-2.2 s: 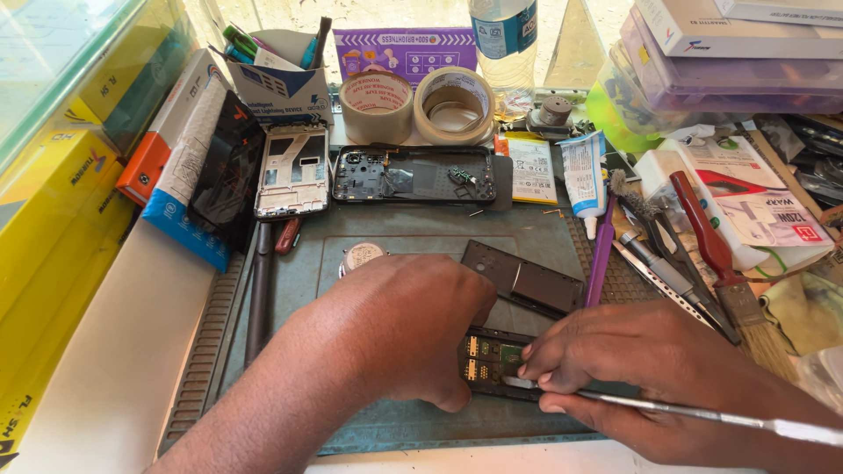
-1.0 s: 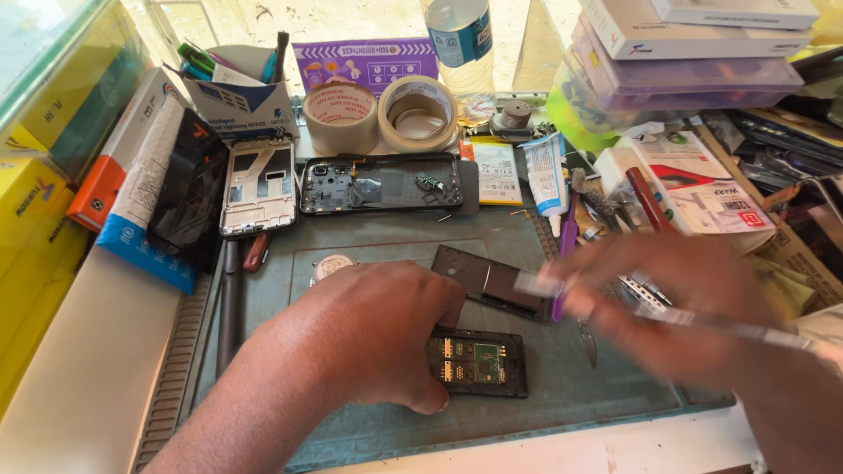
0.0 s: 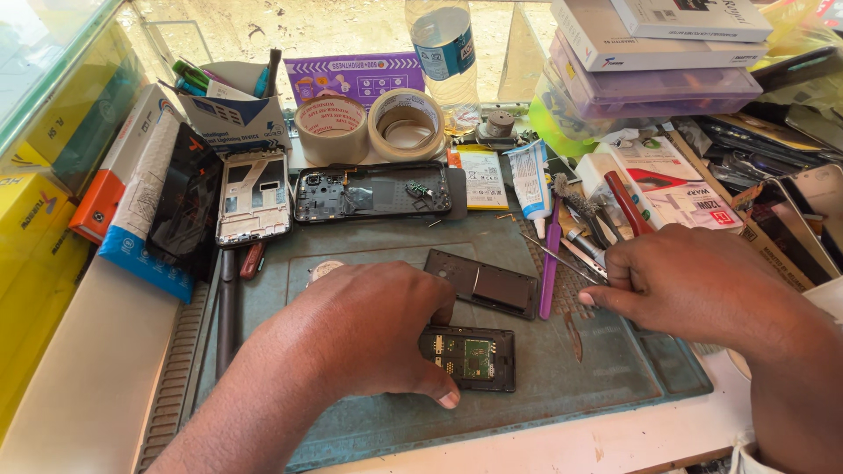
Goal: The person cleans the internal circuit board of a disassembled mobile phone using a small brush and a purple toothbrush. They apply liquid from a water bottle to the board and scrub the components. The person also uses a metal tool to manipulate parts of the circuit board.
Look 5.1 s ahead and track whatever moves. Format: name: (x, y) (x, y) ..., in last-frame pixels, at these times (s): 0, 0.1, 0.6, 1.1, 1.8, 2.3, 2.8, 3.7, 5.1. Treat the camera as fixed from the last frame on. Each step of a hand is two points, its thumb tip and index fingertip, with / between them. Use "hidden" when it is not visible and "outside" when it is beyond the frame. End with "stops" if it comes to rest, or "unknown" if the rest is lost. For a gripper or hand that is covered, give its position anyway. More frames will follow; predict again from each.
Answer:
long thin metal scraper tool: (593, 276) (585, 272) (604, 264) (608, 271) (608, 271) (608, 271) (608, 271) (566, 234) (608, 278)
left hand: (449, 409)/(424, 336) (441, 411)/(427, 336) (459, 400)/(445, 324) (460, 397)/(442, 321) (462, 399)/(444, 320) (452, 397)/(443, 325) (420, 396)/(442, 317) (424, 381)/(436, 321) (415, 388)/(430, 330)
right hand: (591, 303)/(636, 304) (592, 291)/(631, 288) (614, 252)/(647, 257) unknown

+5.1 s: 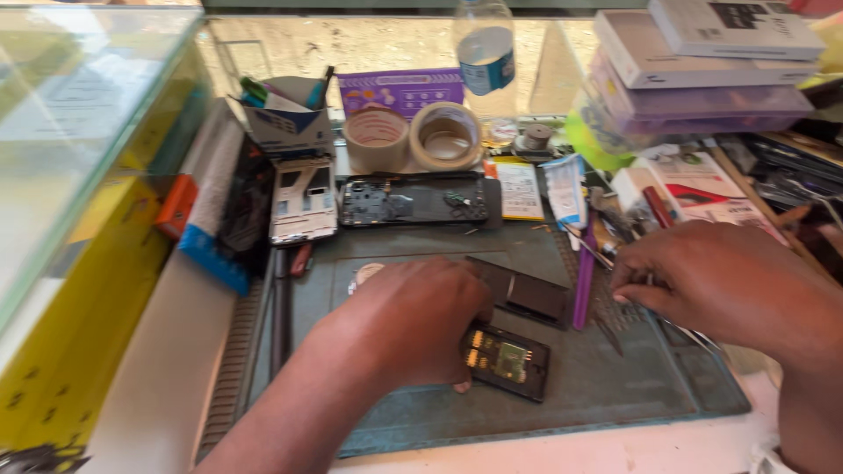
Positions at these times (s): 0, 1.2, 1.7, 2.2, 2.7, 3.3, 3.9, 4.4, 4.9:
purple toothbrush: (585, 267) (664, 244) (586, 297) (593, 285) (588, 306) (579, 300) (590, 296) (594, 295) (602, 306)
long thin metal scraper tool: (645, 292) (600, 328) stops
left hand: (453, 390)/(468, 335) (447, 390)/(479, 333) (444, 390)/(479, 330) (448, 389)/(480, 330) (447, 389)/(484, 331) (446, 389)/(474, 342) (445, 389)/(477, 338) stops
right hand: (619, 301)/(619, 289) (688, 213)/(656, 228) (594, 280)/(584, 291) (600, 270)/(588, 285) (594, 291)/(585, 301) (588, 282)/(575, 294) (593, 276)/(588, 293) (597, 284)/(593, 298) (603, 299)/(600, 310)

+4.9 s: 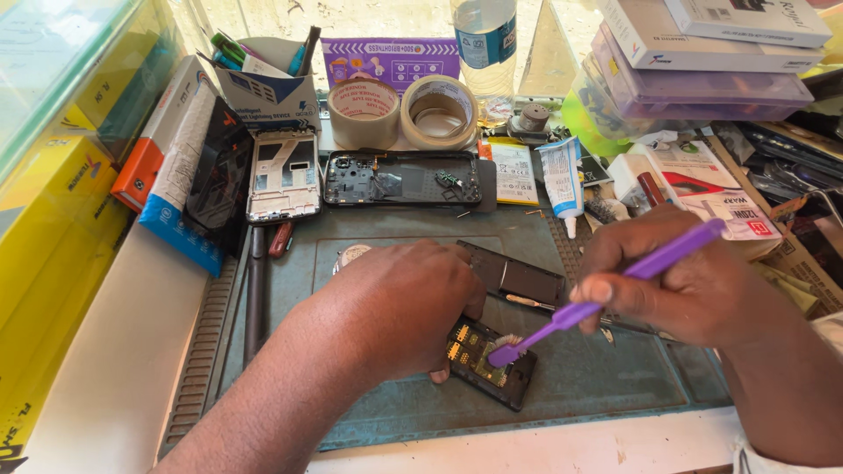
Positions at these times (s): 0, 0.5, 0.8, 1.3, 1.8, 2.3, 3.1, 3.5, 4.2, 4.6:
purple toothbrush: (603, 295) (618, 317) (608, 293) (615, 305) (701, 246) (605, 233) (629, 251) stops
clear water bottle with blue cap and label: (486, 42) (486, 42) (486, 42) (486, 42) (486, 42) (486, 42) (486, 42) (486, 42) (611, 84) (501, 197)
left hand: (432, 377)/(469, 322) (432, 378)/(470, 320) (433, 381)/(470, 320) (432, 378)/(471, 319) (459, 370)/(479, 298) (468, 401)/(481, 311) (435, 387)/(458, 321) (457, 387)/(463, 314) (515, 187)/(461, 34) (431, 218)/(501, 121)
right hand: (600, 287)/(595, 299) (603, 307)/(600, 317) (594, 295)/(596, 307) (619, 293)/(613, 309) (683, 217)/(653, 251) (538, 252)/(566, 218) (547, 208)/(556, 167) (486, 90)/outside (565, 158)/(630, 41) (585, 260)/(592, 175)

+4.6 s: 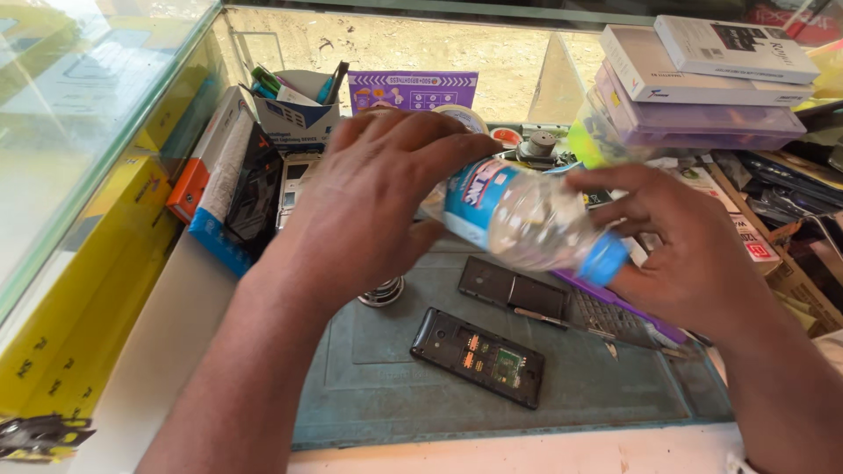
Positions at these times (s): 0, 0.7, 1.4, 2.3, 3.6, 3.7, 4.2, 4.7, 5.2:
clear water bottle with blue cap and label: (494, 207) (471, 245) (471, 252) (490, 252) (491, 253) (488, 253) (499, 238) (489, 95) (654, 114)
left hand: (429, 225)/(489, 139) (419, 246)/(505, 213) (417, 251)/(501, 222) (451, 237)/(511, 227) (431, 233)/(503, 231) (423, 235)/(501, 232) (432, 272)/(473, 181) (481, 173)/(431, 101) (522, 244)/(500, 162)
right hand: (571, 263)/(575, 186) (578, 287)/(578, 262) (576, 289)/(583, 262) (572, 294)/(574, 263) (564, 274)/(570, 247) (565, 273)/(569, 246) (576, 268)/(577, 241) (572, 240)/(581, 200) (557, 203)/(647, 81)

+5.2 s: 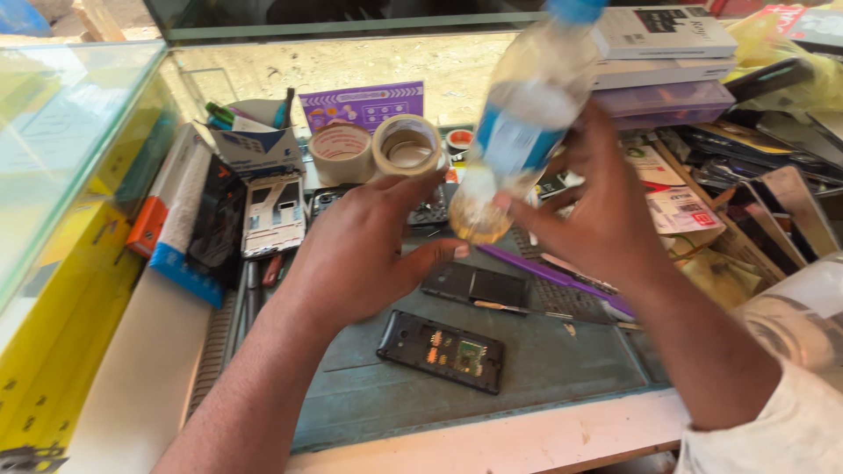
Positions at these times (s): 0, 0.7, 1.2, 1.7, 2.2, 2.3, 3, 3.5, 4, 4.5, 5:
purple toothbrush: (556, 276) (556, 276) (556, 276) (556, 276) (556, 276) (556, 276) (556, 276) (547, 273) (539, 325) (526, 306) (517, 310)
clear water bottle with blue cap and label: (524, 125) (468, 71) (428, 89) stops
left hand: (462, 248)/(437, 176) (432, 327)/(412, 300) (428, 343)/(411, 304) (413, 385)/(418, 308) (392, 392)/(411, 319) (391, 389)/(408, 320) (395, 387)/(413, 324) (397, 388)/(415, 324) (385, 384)/(413, 323) (382, 384)/(411, 328) (386, 380)/(407, 331)
right hand: (499, 207)/(561, 90) (455, 121)/(498, 57) (452, 130)/(495, 47) (470, 159)/(483, 102) (583, 246)/(587, 238) (599, 241)/(601, 235) (604, 264)/(613, 256) (561, 294)/(575, 273) (572, 290)/(538, 287) (506, 333)/(490, 322) (488, 350)/(495, 335)

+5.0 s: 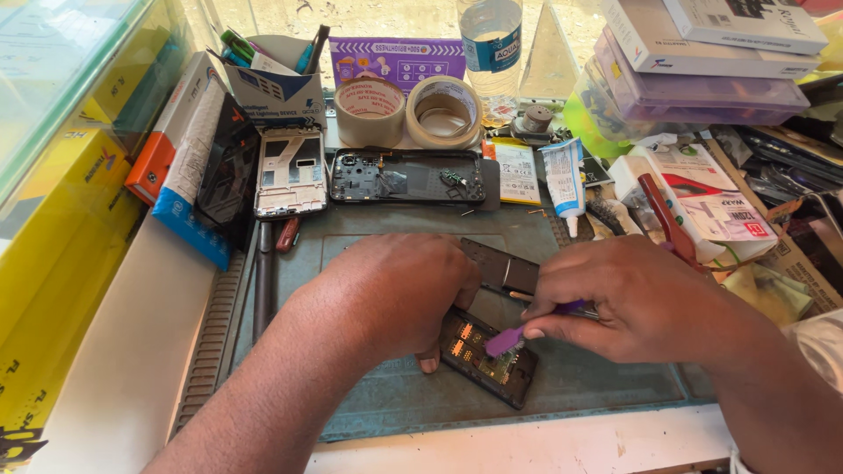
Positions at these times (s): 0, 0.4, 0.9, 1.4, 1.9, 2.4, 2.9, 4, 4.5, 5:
purple toothbrush: (572, 307) (569, 319) (572, 327) (573, 331) (569, 329) (568, 330) (566, 329) (572, 330) (569, 333) (575, 329)
left hand: (418, 369)/(445, 316) (417, 367)/(449, 314) (421, 367)/(454, 311) (422, 368)/(454, 312) (423, 369)/(455, 314) (426, 366)/(461, 308) (423, 368)/(461, 309) (428, 371)/(459, 313) (424, 371)/(462, 307) (424, 371)/(453, 314)
right hand: (536, 347)/(543, 331) (530, 353)/(546, 338) (541, 353)/(546, 342) (540, 360)/(550, 346) (535, 359)/(548, 344) (539, 360)/(551, 344) (537, 361)/(543, 345) (543, 364)/(559, 347) stops

